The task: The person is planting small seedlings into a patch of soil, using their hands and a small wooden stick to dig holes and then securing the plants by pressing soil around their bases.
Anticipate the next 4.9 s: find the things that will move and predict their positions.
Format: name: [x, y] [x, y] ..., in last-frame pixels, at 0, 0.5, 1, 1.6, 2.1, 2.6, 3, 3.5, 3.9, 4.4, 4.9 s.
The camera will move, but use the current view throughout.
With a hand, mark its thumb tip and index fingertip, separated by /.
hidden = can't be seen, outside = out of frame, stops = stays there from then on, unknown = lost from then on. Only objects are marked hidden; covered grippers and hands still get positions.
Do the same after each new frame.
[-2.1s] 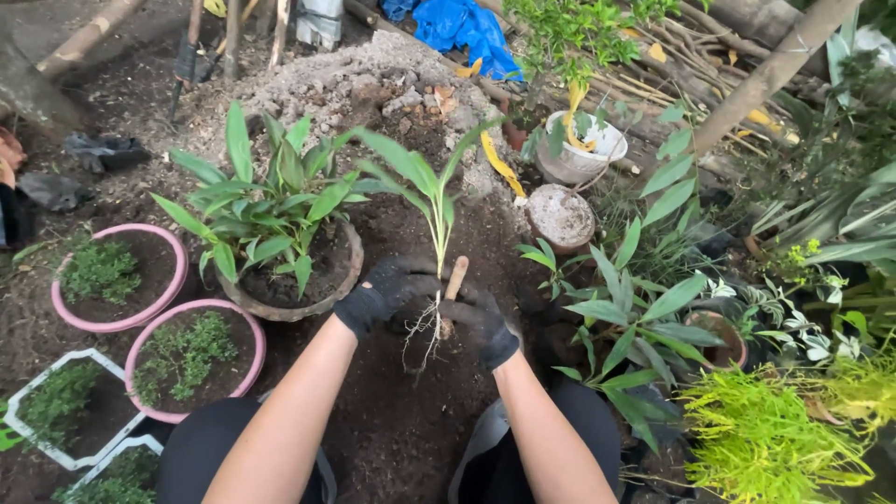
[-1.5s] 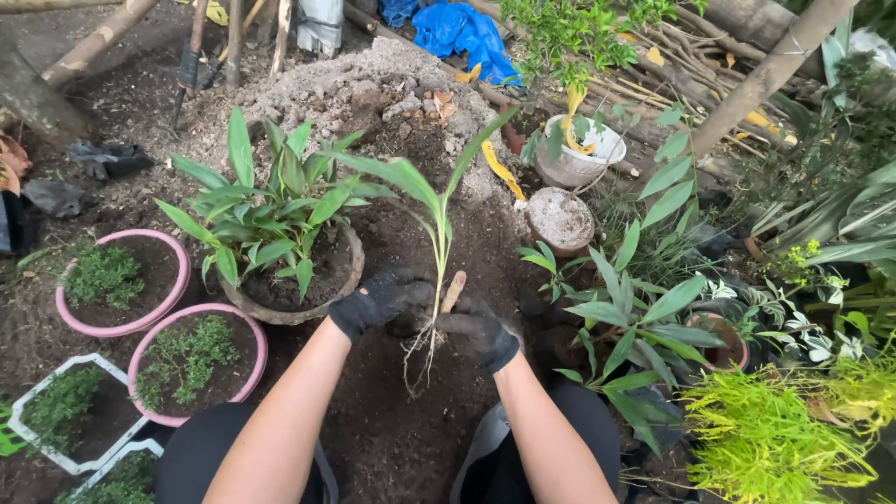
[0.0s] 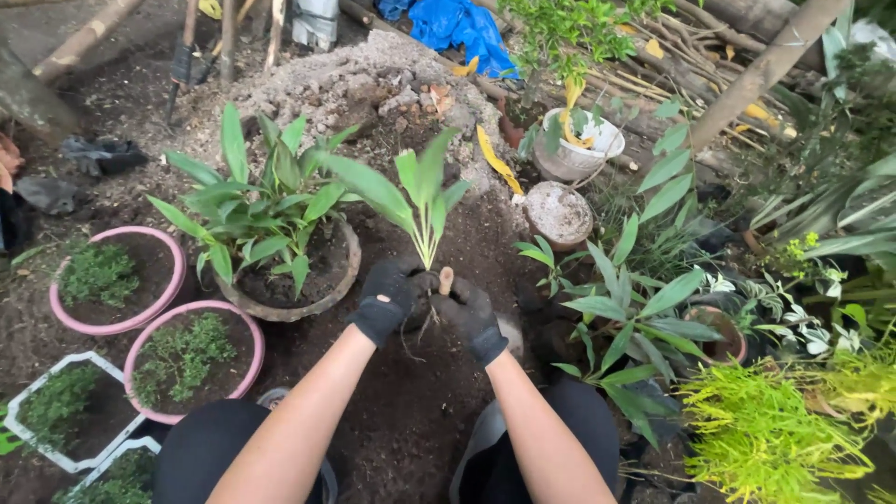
green leafy seedling with woody stem: [424, 231] [451, 233] [450, 237] [463, 229] [458, 244] [507, 246] [505, 254] [476, 254] [481, 249] [503, 236] [498, 235]
small black plastic nursery bag: [411, 304] [411, 304] [411, 304] [411, 304] [411, 304] [411, 304] [411, 304] [403, 308] [398, 282] [408, 273] [409, 282]
left hand: [442, 283]/[432, 278] [450, 288]/[446, 276] [453, 287]/[455, 271] [453, 281]/[454, 259] [457, 290]/[454, 272] [461, 362]/[457, 298] [444, 354]/[439, 312] [405, 286]/[396, 294] [407, 304]/[401, 299] [417, 306]/[406, 293] [417, 306]/[400, 289]
right hand: [429, 299]/[433, 286] [437, 297]/[439, 283] [452, 278]/[444, 285] [453, 283]/[455, 283] [441, 297]/[454, 289] [469, 299]/[480, 290] [460, 292]/[469, 282] [437, 275]/[446, 273] [438, 269]/[447, 270] [454, 254]/[464, 251] [443, 258]/[454, 253]

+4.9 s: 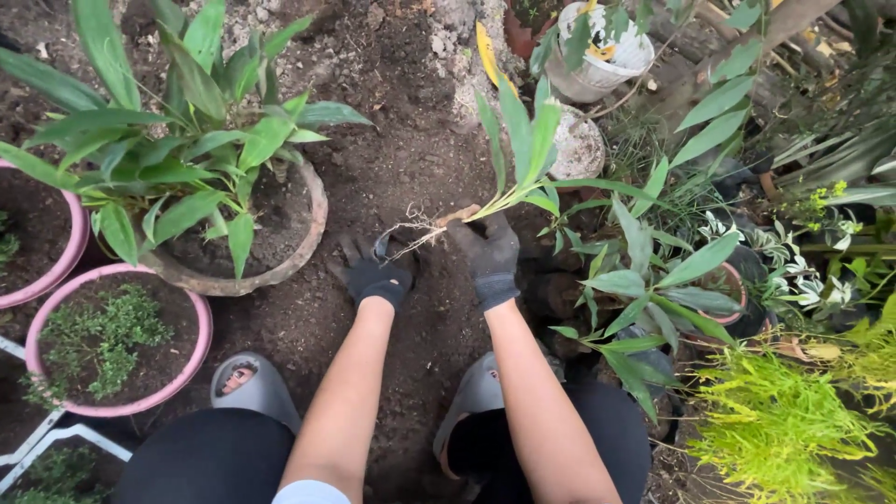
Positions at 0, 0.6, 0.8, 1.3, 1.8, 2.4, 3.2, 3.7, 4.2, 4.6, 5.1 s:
green leafy seedling with woody stem: [512, 196] [521, 192] [521, 194] [523, 193] [478, 220] [459, 228] [484, 211] [491, 202] [491, 211] [491, 213] [482, 213]
left hand: [402, 261]/[380, 238] [397, 265]/[382, 246] [398, 266]/[381, 245] [385, 262]/[378, 262] [379, 270]/[371, 271] [379, 258]/[389, 246] [402, 229]/[417, 214] [421, 273]/[451, 238] [411, 262]/[427, 258] [412, 266]/[419, 266] [404, 266]/[406, 278]
right hand: [439, 221]/[454, 215] [440, 220]/[453, 216] [440, 219]/[455, 214] [441, 218]/[459, 213] [420, 242]/[432, 239] [413, 251]/[423, 243] [434, 234]/[448, 230] [454, 227]/[459, 226] [457, 227]/[465, 228] [442, 228]/[457, 223] [432, 231]/[447, 227]

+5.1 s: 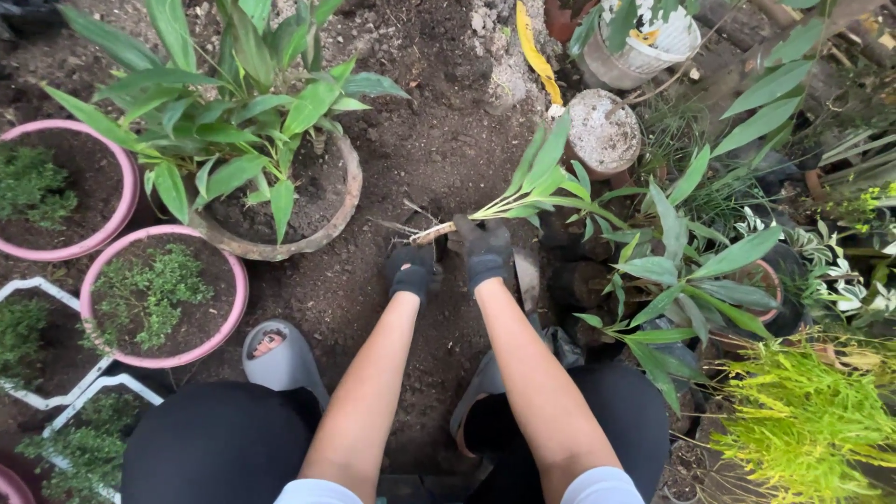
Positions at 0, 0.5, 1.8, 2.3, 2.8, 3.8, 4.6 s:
green leafy seedling with woody stem: [508, 203] [477, 201] [454, 211] [438, 224] [449, 222] [430, 203] [430, 203]
left hand: [427, 252]/[429, 265] [410, 249]/[406, 248] [413, 256]/[407, 255] [423, 262]/[418, 255] [424, 265]/[418, 253] [398, 260]/[380, 243] [374, 272]/[369, 257]
right hand: [457, 219]/[473, 216] [438, 225]/[449, 214] [422, 236]/[436, 237] [413, 233]/[426, 235] [423, 245]/[435, 244] [559, 392]/[552, 406] outside/[533, 493]

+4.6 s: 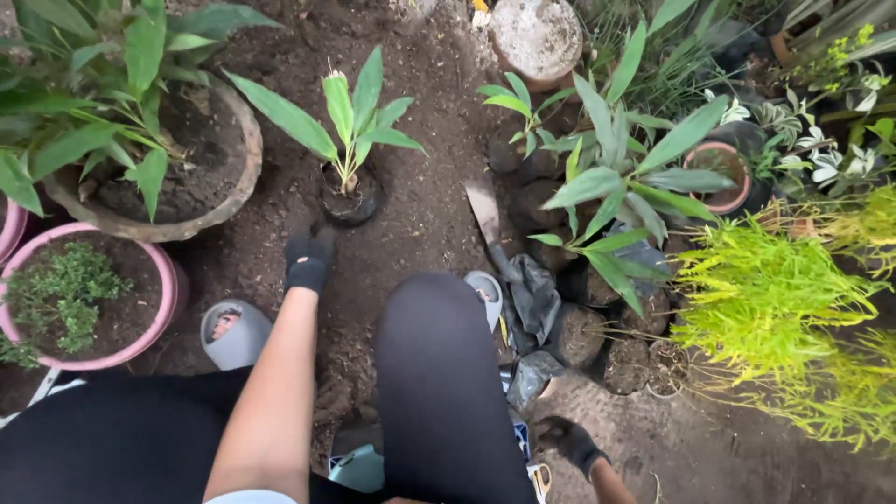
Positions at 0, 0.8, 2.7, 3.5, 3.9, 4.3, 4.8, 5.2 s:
yellow-handled scissors: hidden hidden hidden [371, 55] [397, 53] [426, 94] [413, 122] [412, 125]
left hand: [327, 233]/[320, 219] [338, 230]/[329, 225] [364, 238]/[365, 230] outside outside [348, 45]/[320, 22] [348, 83]/[345, 76] [363, 87]/[362, 81]
right hand: [546, 428]/[536, 419] [543, 427]/[534, 424] [597, 348]/[593, 360] [424, 115]/[407, 77] [419, 99]/[398, 47] [437, 113]/[436, 88] [431, 143]/[422, 111] [427, 143]/[416, 110]

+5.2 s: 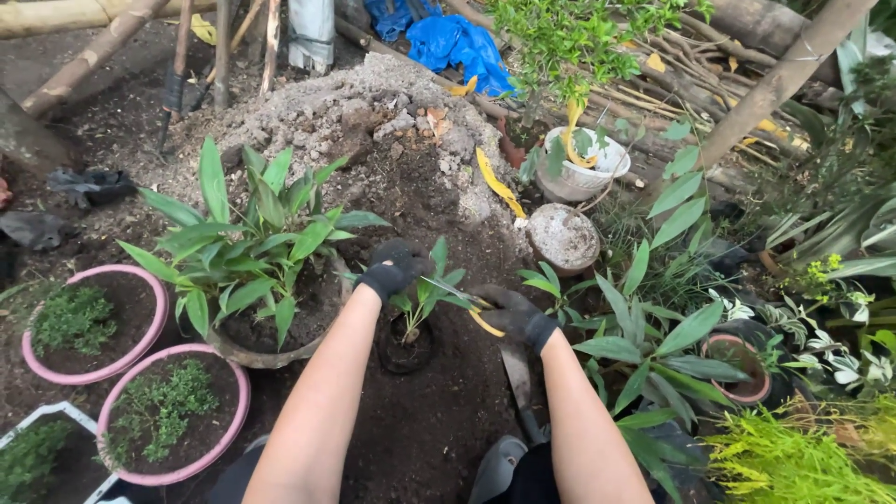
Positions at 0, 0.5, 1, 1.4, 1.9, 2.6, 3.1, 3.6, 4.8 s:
yellow-handled scissors: [466, 301] [463, 303] [523, 261] [682, 324] hidden hidden hidden hidden hidden
left hand: [430, 269]/[429, 264] [433, 264]/[430, 258] [114, 217]/[103, 206] [20, 358]/[17, 317] [351, 381]/[363, 343] [392, 351]/[387, 360] [396, 347]/[389, 354] [397, 347]/[396, 339] [402, 332]/[399, 330]
right hand: [477, 316]/[470, 290] [472, 315]/[464, 293] [548, 252]/[538, 258] [659, 352]/[662, 343] outside [464, 349]/[460, 336] [408, 339]/[414, 334] [447, 321]/[448, 311] [430, 314]/[424, 311]

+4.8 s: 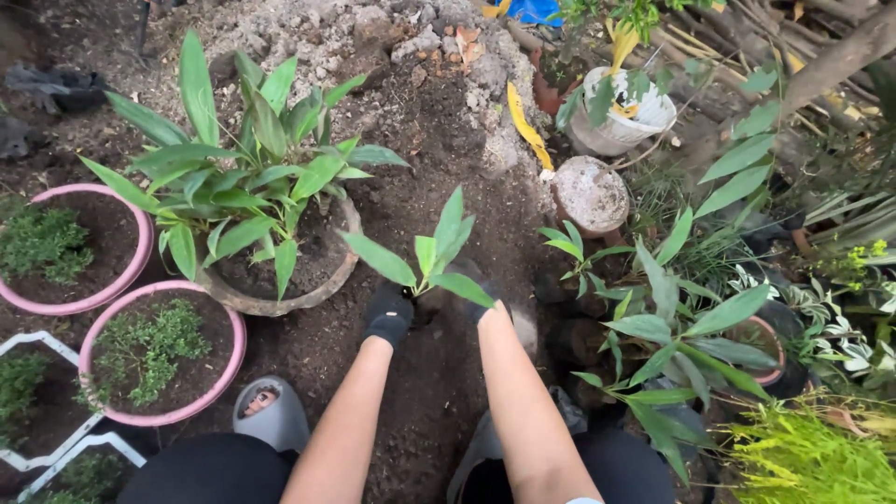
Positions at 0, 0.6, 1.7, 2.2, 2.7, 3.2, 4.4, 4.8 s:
green leafy seedling with woody stem: [424, 274] [432, 275] [444, 263] [444, 263] [444, 263] [444, 263] [438, 264] [434, 275]
left hand: [409, 287]/[405, 285] [408, 301]/[404, 299] [411, 296]/[405, 291] [411, 307]/[402, 299] [405, 303]/[394, 308] [420, 292]/[390, 262] [413, 284]/[407, 268] [414, 286]/[408, 278]
right hand: [440, 272]/[434, 267] [430, 338]/[440, 322] [459, 306]/[459, 301] [444, 294]/[438, 293] [444, 302]/[440, 289] [419, 301]/[437, 280] [427, 296]/[433, 271] [434, 293]/[437, 283]

